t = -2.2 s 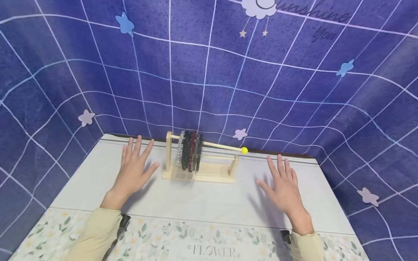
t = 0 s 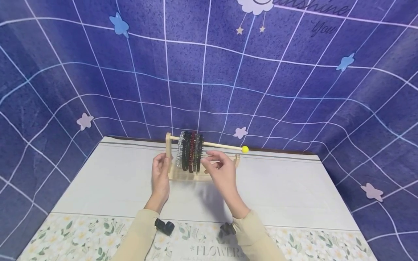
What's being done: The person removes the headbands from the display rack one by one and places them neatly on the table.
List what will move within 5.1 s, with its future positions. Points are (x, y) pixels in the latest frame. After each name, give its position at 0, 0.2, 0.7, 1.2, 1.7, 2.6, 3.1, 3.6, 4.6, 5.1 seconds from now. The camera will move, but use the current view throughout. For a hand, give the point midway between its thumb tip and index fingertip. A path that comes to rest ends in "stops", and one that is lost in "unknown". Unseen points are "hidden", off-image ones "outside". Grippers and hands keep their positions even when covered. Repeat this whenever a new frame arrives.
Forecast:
black toothed headband: (200, 152) (199, 152) (200, 151) (205, 149) (211, 144) (218, 139) (228, 137) (239, 136) (256, 142) (259, 151)
right hand: (199, 156) (196, 154) (196, 155) (202, 152) (208, 149) (218, 144) (229, 143) (240, 141) (257, 146) (258, 156)

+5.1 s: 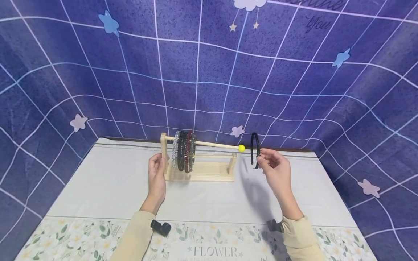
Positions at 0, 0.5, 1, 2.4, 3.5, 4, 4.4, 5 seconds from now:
black toothed headband: (255, 150) (259, 153) (256, 159) (251, 171) (248, 173) (249, 174) (245, 174) (245, 174)
right hand: (255, 155) (259, 162) (258, 169) (258, 184) (255, 187) (254, 186) (255, 179) (255, 169)

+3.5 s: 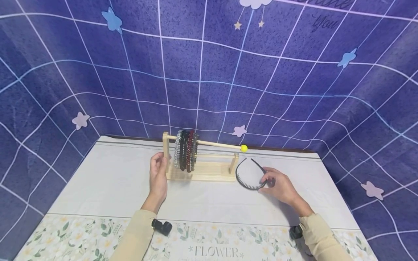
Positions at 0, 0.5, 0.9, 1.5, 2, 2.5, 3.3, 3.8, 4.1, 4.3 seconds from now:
right hand: (257, 187) (256, 186) (257, 180) (257, 169) (249, 167) (235, 165) (207, 163) (197, 160) (192, 160) (191, 158)

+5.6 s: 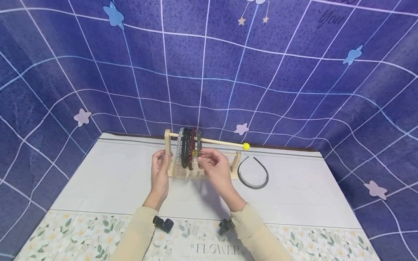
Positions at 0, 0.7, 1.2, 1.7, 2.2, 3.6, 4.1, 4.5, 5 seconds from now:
dark gray toothed headband: (199, 146) (205, 143) (209, 141) (211, 139) (219, 137) (249, 134) (258, 138) (265, 143) (273, 148)
right hand: (194, 156) (203, 151) (206, 149) (209, 149) (216, 147) (247, 144) (256, 147) (262, 151) (270, 157)

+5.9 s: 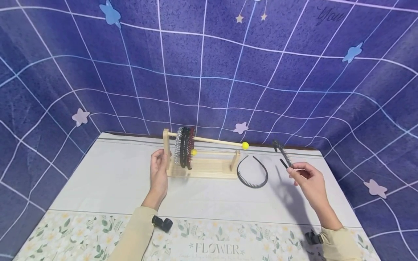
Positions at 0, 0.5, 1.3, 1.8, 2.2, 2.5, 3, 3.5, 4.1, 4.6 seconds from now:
dark gray toothed headband: (283, 155) (281, 162) (286, 171) (284, 174) stops
right hand: (285, 169) (286, 177) (293, 184) (291, 187) (290, 186) (291, 182) (288, 169) (280, 165) (262, 164) (245, 163)

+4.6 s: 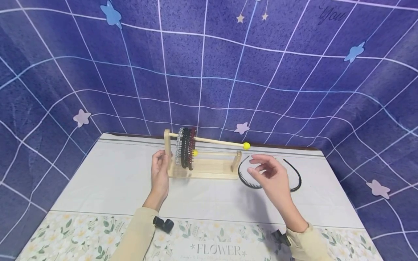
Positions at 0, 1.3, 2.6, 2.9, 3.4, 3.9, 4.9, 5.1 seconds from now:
dark red toothed headband: (191, 148) (191, 148) (192, 147) (193, 147) (199, 145) (209, 140) (224, 136) (229, 137)
right hand: (246, 163) (203, 162) (185, 155) (187, 155) (194, 151) (206, 146) (224, 144) (229, 144)

